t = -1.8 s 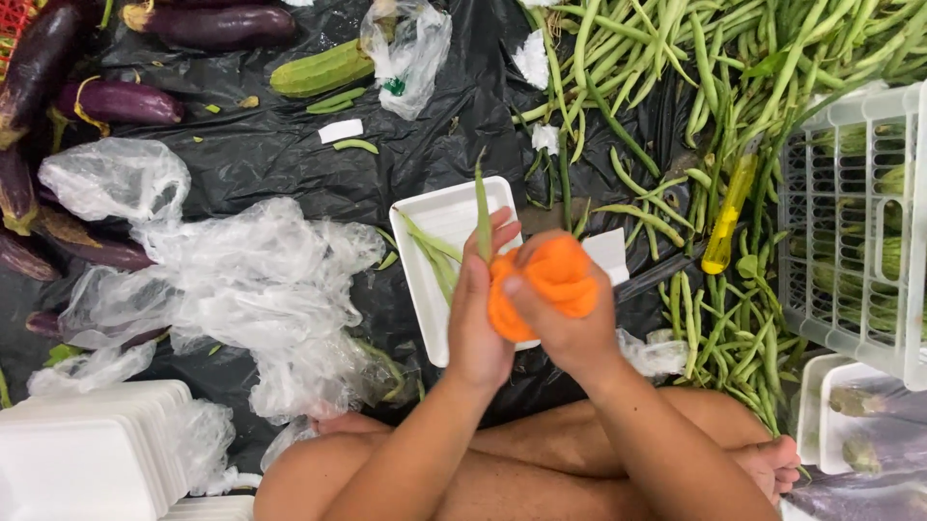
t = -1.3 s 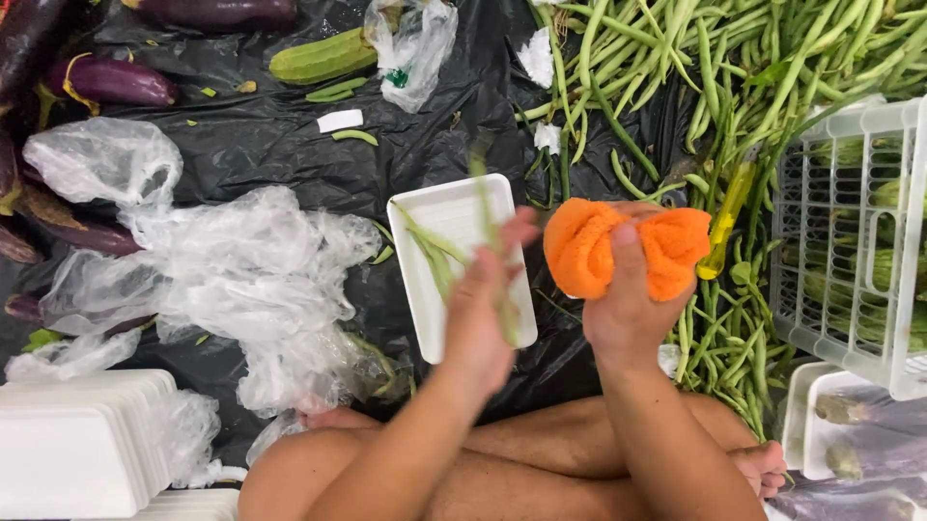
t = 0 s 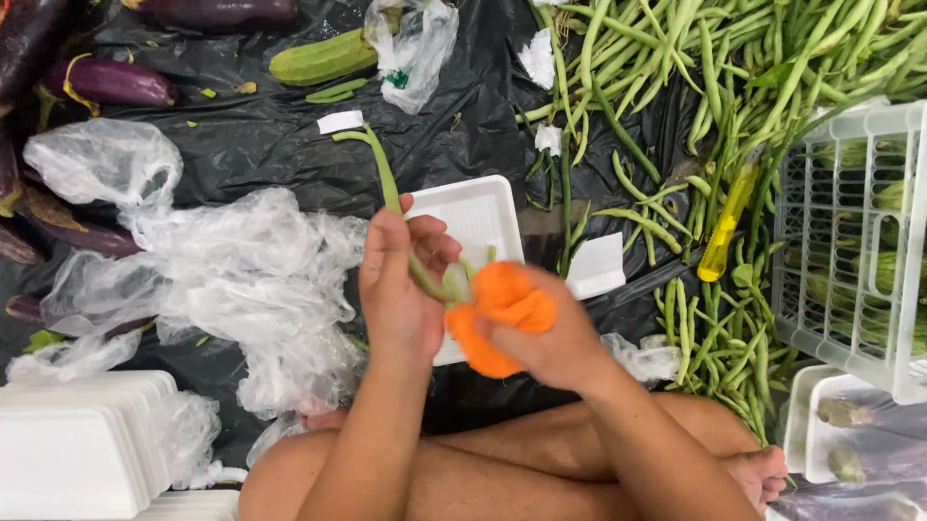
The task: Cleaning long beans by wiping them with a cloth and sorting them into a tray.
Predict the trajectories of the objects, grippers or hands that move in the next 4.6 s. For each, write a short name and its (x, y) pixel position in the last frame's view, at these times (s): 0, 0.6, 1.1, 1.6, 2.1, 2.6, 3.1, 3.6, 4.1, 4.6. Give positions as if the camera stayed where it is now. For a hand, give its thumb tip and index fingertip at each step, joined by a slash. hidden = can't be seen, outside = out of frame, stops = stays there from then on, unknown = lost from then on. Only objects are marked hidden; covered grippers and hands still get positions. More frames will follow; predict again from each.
orange cloth: (500, 314) (511, 299) (587, 264) (515, 301) (558, 260) (455, 358) (531, 277) (486, 321) (560, 262) (505, 305)
long green bean: (397, 224) (450, 247) (445, 277) (461, 262) (457, 292) (364, 260) (477, 267) (454, 266) (455, 236) (457, 245)
left hand: (385, 219)/(408, 204) (428, 251)/(471, 226) (415, 227)/(458, 263) (416, 257)/(453, 271) (412, 234)/(486, 225) (290, 225)/(336, 195) (463, 232)/(510, 233) (445, 228)/(473, 210) (443, 227)/(478, 227) (441, 237)/(483, 238)
right hand: (483, 332)/(486, 305) (479, 307)/(496, 287) (590, 247)/(596, 242) (492, 310)/(502, 295) (558, 246)/(558, 231) (443, 373)/(455, 350) (511, 272)/(521, 235) (470, 345)/(464, 306) (544, 255)/(569, 252) (470, 307)/(493, 301)

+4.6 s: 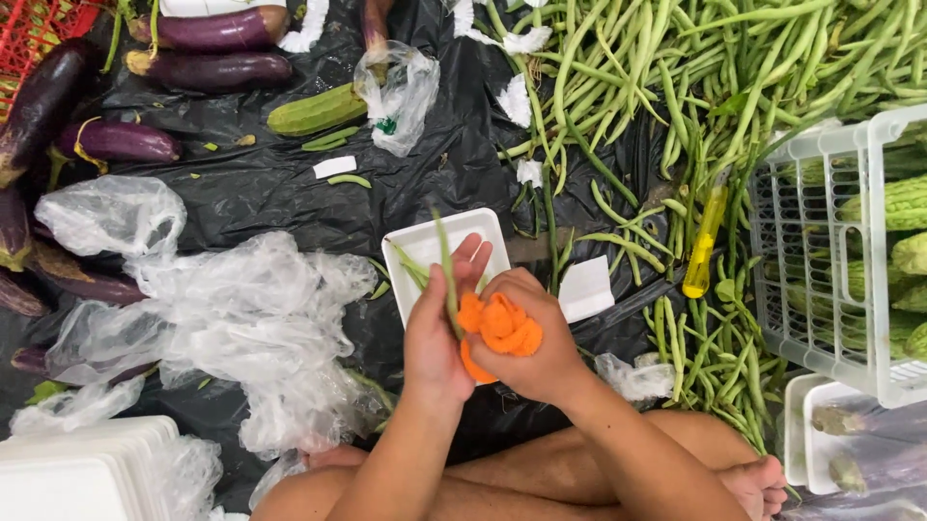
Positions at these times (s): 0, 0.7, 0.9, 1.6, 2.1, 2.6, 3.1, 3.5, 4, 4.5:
orange cloth: (497, 330) (550, 304) (502, 334) (636, 265) (595, 272) (583, 285) (621, 271) (628, 269) (633, 284) (579, 292)
long green bean: (448, 275) (488, 267) (444, 268) (470, 307) stops
curved green bean: (623, 221) (623, 221) (623, 221) (623, 221) (623, 221) (623, 221) (623, 221) (629, 206) (600, 191) (510, 238)
left hand: (434, 269)/(472, 268) (478, 274)/(512, 274) (428, 267)/(463, 276) (476, 289)/(456, 269) (493, 287)/(470, 258) (503, 288)/(480, 263) (504, 296)/(488, 266) (508, 299)/(492, 266) (493, 279)/(491, 257) (509, 289)/(499, 240)
right hand: (464, 333)/(485, 326) (532, 298)/(537, 293) (478, 332)/(491, 319) (612, 262)/(611, 257) (582, 280)/(587, 249) (578, 298)/(571, 260) (617, 288)/(621, 240) (617, 291)/(622, 235) (617, 307)/(596, 235) (553, 305)/(544, 257)

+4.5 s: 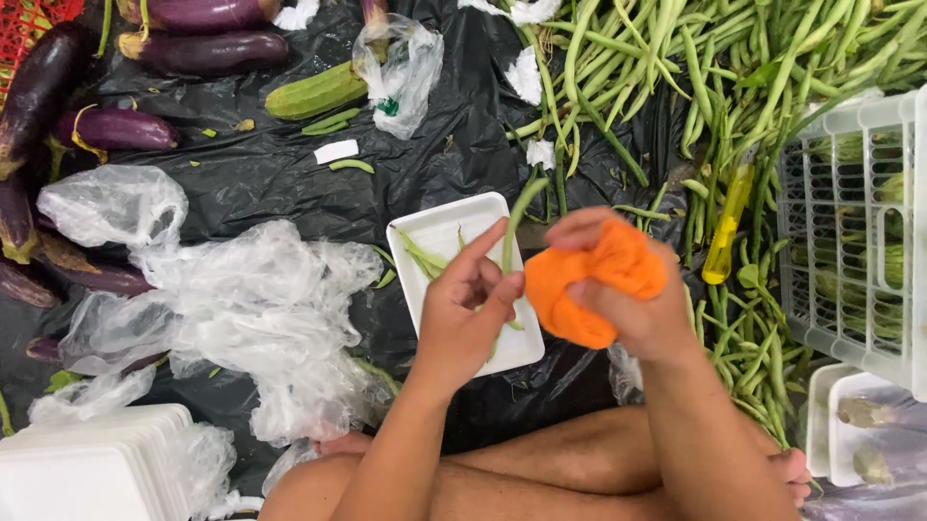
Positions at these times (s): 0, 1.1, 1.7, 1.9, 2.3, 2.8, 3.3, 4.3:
orange cloth: (591, 282) (569, 296) (541, 304) (493, 330) (566, 278) (477, 332) (532, 330) (516, 340)
curved green bean: (510, 239) (529, 266) (478, 257) (429, 254) (407, 270) (418, 270) (378, 270) (427, 236)
left hand: (516, 278)/(505, 227) (518, 286)/(535, 248) (474, 269)/(495, 261) (410, 247)/(434, 233) (367, 245)/(396, 239) (382, 254)/(405, 252) (340, 245)/(359, 239) (436, 247)/(436, 218)
right hand: (563, 297)/(553, 245) (528, 299)/(543, 291) (517, 304)/(534, 288) (470, 341)/(480, 318) (540, 283)/(551, 265) (458, 340)/(470, 321) (524, 342)/(507, 312) (506, 350)/(478, 319)

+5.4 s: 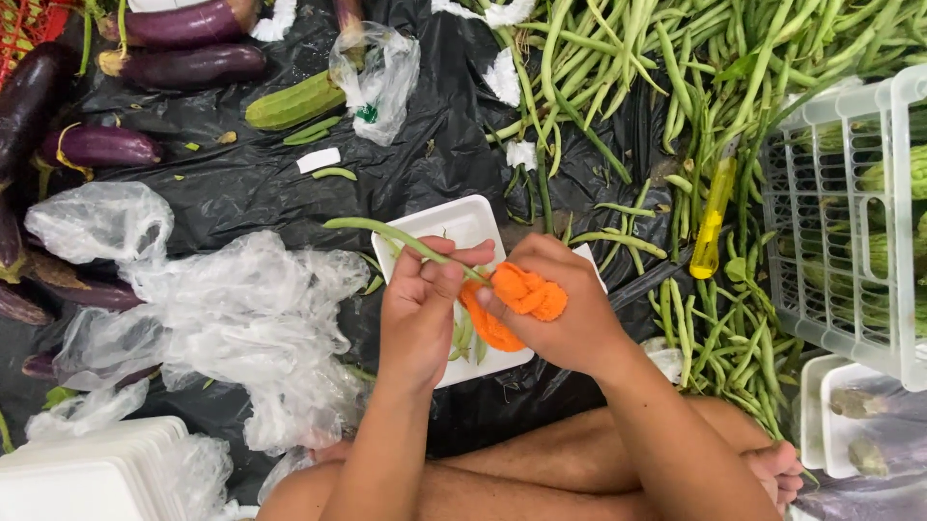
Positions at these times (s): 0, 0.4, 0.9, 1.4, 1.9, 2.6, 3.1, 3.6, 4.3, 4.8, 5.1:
orange cloth: (514, 301) (527, 298) (572, 275) (610, 258) (555, 292) (571, 290) (468, 349) (567, 292) (486, 367) (519, 371) (515, 375)
curved green bean: (410, 242) (349, 254) (542, 258) (449, 298) (502, 310) (456, 294) (403, 282) (459, 291) (405, 305) (428, 301) (433, 304)
left hand: (454, 264)/(452, 244) (333, 246)/(338, 203) (512, 306)/(530, 247) (441, 263)/(447, 229) (496, 282)/(509, 284) (426, 254)/(457, 268) (367, 255)/(388, 253) (433, 252)/(433, 263) (314, 254)/(360, 258) (395, 245)/(435, 259) (404, 249)/(445, 263)
right hand: (486, 293)/(495, 294) (503, 287)/(515, 288) (551, 253)/(581, 274) (639, 225)/(666, 253) (549, 276)/(546, 260) (568, 286)/(575, 275) (454, 359)/(456, 347) (561, 286)/(570, 275) (482, 379)/(480, 355) (514, 382)/(470, 359) (511, 381)/(473, 363)

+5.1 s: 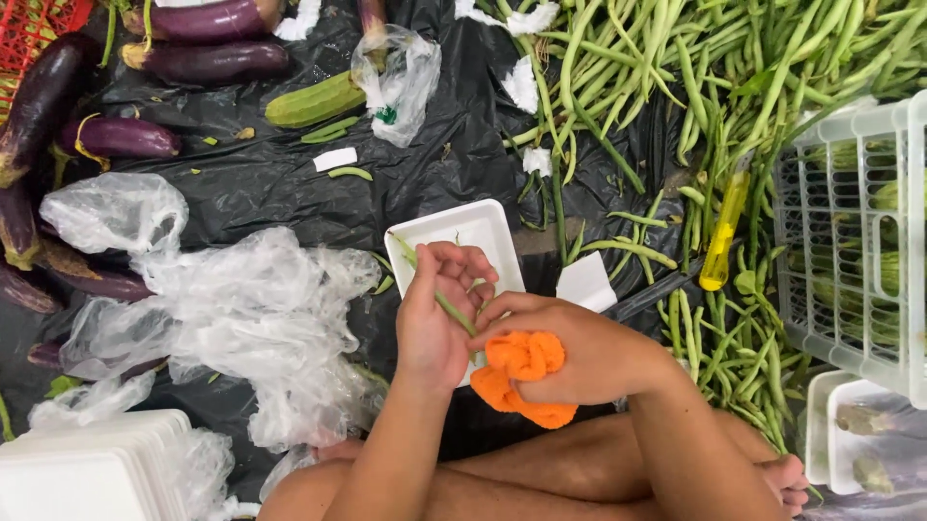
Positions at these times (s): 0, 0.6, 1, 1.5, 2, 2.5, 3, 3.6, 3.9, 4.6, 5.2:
orange cloth: (521, 372) (554, 307) (582, 296) (682, 235) (573, 289) (690, 240) (605, 284) (630, 280) (674, 270) (584, 306) (539, 277)
curved green bean: (442, 300) (398, 242) (474, 264) (566, 291) (540, 246) (548, 286) (481, 294) (484, 288) (484, 288) hidden hidden
pale green bean: (632, 246) (632, 246) (632, 246) (632, 246) (632, 246) hidden hidden (615, 230) (635, 258) (553, 241) (505, 211)
left hand: (414, 245)/(454, 260) (395, 248)/(428, 216) (519, 305)/(549, 279) (546, 308)/(565, 286) (527, 283)/(551, 305) (540, 310)/(545, 311) (481, 293)/(451, 260) (485, 284)/(459, 249) (485, 281)/(470, 245) (516, 294)/(530, 286) (496, 272)/(500, 261)
right hand: (518, 378)/(480, 359) (547, 312)/(536, 292) (566, 293)/(560, 274) (727, 220)/(736, 209) (569, 281)/(558, 234) (729, 210)/(730, 177) (596, 289)/(593, 256) (614, 287)/(627, 261) (662, 281)/(662, 246) (577, 320)/(548, 263) (521, 282)/(518, 238)

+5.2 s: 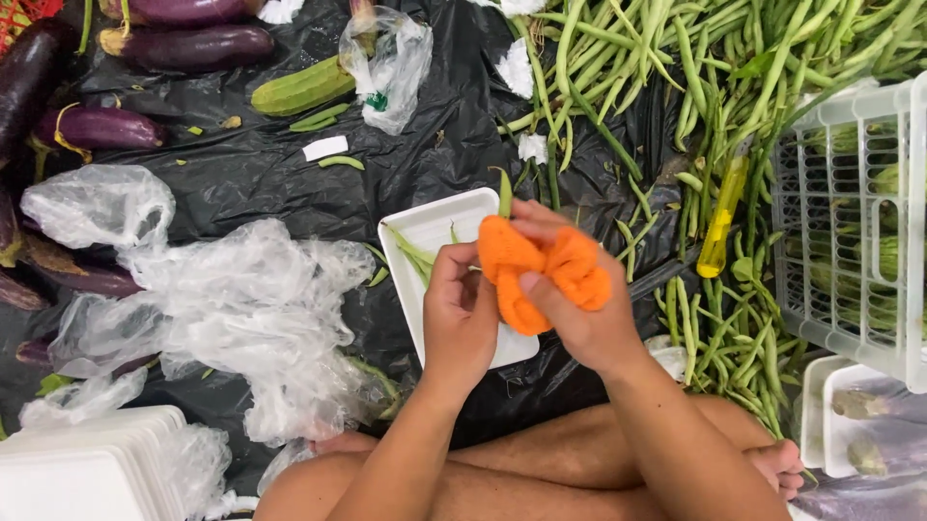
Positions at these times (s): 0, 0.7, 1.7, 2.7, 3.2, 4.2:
orange cloth: (539, 271) (580, 253) (588, 258) (556, 319) (574, 246) (495, 275)
pale green bean: (504, 203) (498, 246) (491, 232) (428, 218) (483, 226) hidden
left hand: (494, 265)/(498, 253) (523, 266)/(522, 245) (501, 258)/(504, 265) (457, 238)/(459, 256) (487, 259)/(510, 255) (510, 307)/(502, 272)
right hand: (520, 276)/(517, 230) (584, 238)/(588, 234) (624, 237)/(620, 220) (586, 302)/(586, 290) (571, 288)/(590, 287) (566, 269)/(589, 286)

